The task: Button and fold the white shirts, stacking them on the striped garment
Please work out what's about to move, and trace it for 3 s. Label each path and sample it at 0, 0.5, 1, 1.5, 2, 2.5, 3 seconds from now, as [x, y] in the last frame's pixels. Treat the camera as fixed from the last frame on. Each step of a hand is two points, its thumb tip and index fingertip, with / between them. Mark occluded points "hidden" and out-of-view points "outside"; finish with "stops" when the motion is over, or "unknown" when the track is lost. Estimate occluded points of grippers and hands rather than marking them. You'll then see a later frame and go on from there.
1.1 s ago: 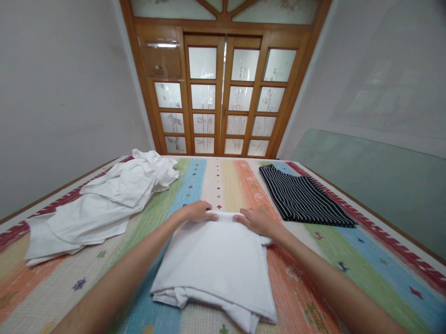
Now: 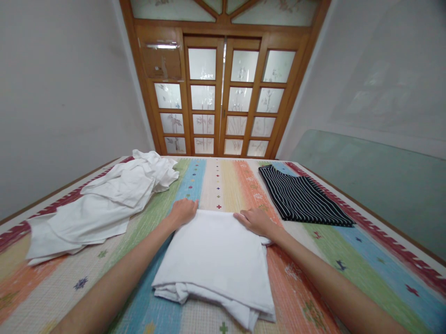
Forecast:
folded white shirt: [216, 260] [216, 258] [219, 256] [219, 257] [221, 255] [216, 257] [213, 251]
left hand: [197, 202]/[191, 210] [193, 201]/[185, 210] [221, 241]/[219, 228] [215, 268]/[218, 232] [204, 274]/[210, 236] [229, 312]/[243, 270] [259, 299]/[266, 257]
right hand: [235, 215]/[243, 221] [238, 216]/[245, 214] [222, 238]/[219, 218] [233, 296]/[222, 236] [239, 253]/[244, 227] [233, 230]/[226, 212] [215, 215]/[210, 201]

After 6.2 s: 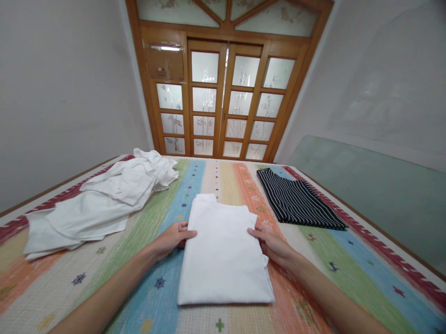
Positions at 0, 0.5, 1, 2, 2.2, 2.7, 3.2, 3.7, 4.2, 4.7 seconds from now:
folded white shirt: [223, 249] [228, 257] [257, 251] [305, 186] [303, 186] [295, 198] [297, 196] [296, 196] [298, 199] [298, 199]
left hand: [200, 234]/[201, 228] [205, 246]/[205, 230] [229, 243]/[228, 221] [280, 180]/[271, 170] [281, 179]/[270, 169] [282, 200]/[273, 186] [283, 200]/[276, 185] [288, 208]/[284, 194] [284, 225]/[284, 211] [216, 208]/[215, 200]
right hand: [246, 231]/[242, 228] [249, 248]/[243, 228] [277, 243]/[268, 220] [319, 184]/[320, 171] [320, 181]/[325, 168] [315, 199]/[314, 195] [319, 198]/[317, 193] [314, 200]/[309, 197] [286, 203]/[286, 197] unknown

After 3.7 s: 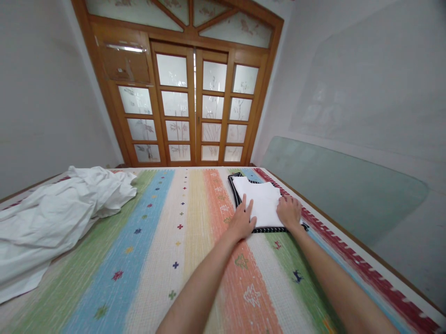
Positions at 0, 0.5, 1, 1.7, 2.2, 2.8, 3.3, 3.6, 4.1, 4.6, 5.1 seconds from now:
white button-up shirt: [84, 193] [84, 193] [84, 193] [84, 193] [84, 193] [79, 205] [77, 204] [56, 223] [115, 245] [115, 240] [136, 238]
left hand: [255, 218]/[251, 202] [251, 237]/[251, 221] [178, 230]/[180, 218] [145, 230]/[150, 221] [78, 225]/[55, 210] [72, 222]/[64, 208] [58, 207]/[55, 193] [111, 211]/[124, 190] outside/[219, 313] [152, 257]/[166, 251] [123, 227]/[127, 203]
right hand: [280, 203]/[276, 201] [255, 210]/[256, 202] unknown

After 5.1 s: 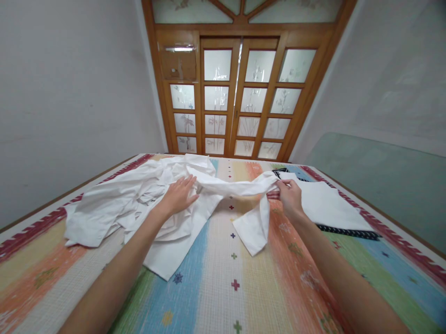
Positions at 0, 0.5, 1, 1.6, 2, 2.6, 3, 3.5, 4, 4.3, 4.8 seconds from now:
white button-up shirt: [192, 210] [191, 209] [191, 209] [197, 225] [200, 224] [207, 230] [210, 230] [216, 221] [220, 232] [214, 234] [210, 239]
left hand: [193, 196]/[194, 178] [170, 188]/[174, 184] [171, 205]/[175, 207] [185, 217]/[177, 219] [185, 215]/[173, 219] [152, 203]/[151, 200] [187, 198]/[191, 200] [159, 167]/[161, 167] [166, 238]/[202, 220] [208, 193]/[211, 195] [218, 196]/[211, 207]
right hand: [274, 180]/[279, 184] [253, 203]/[252, 186] [247, 208]/[247, 197] [251, 207]/[254, 210] unknown

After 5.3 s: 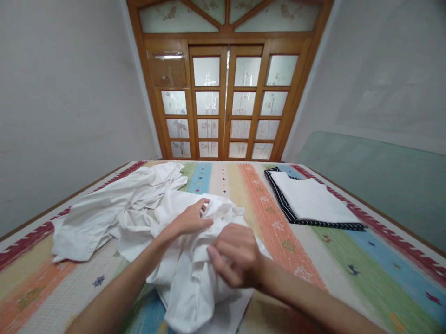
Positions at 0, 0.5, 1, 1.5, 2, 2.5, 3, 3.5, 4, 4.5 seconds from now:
white button-up shirt: [199, 249] [206, 252] [209, 253] [211, 247] [218, 243] [211, 242] [213, 246] [210, 253] stops
right hand: [209, 255]/[220, 268] [231, 206]/[233, 212] [236, 216]/[232, 216] [245, 181]/[248, 187] [258, 169]/[261, 176] [248, 221]/[250, 218] [267, 191]/[266, 189] [247, 200]/[245, 201] [255, 204]/[257, 207] [258, 241]/[260, 233]

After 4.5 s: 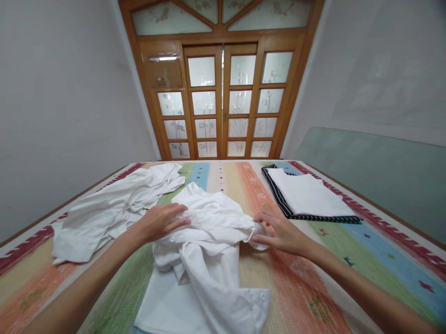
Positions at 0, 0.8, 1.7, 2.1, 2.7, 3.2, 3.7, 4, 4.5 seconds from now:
white button-up shirt: [207, 249] [209, 238] [212, 176] [221, 194] [219, 228] stops
left hand: [188, 221]/[186, 215] [168, 180]/[172, 180] [146, 94]/[140, 106] [158, 111]/[155, 115] [199, 191]/[197, 185] [202, 189]/[198, 178] [204, 191]/[210, 184] [200, 182]/[201, 184] [224, 179]/[224, 183]
right hand: [253, 236]/[255, 228] [276, 179]/[276, 177] [324, 91]/[321, 95] [281, 97]/[284, 99] [215, 195]/[221, 189] [222, 186]/[226, 181] [222, 186]/[226, 181] unknown

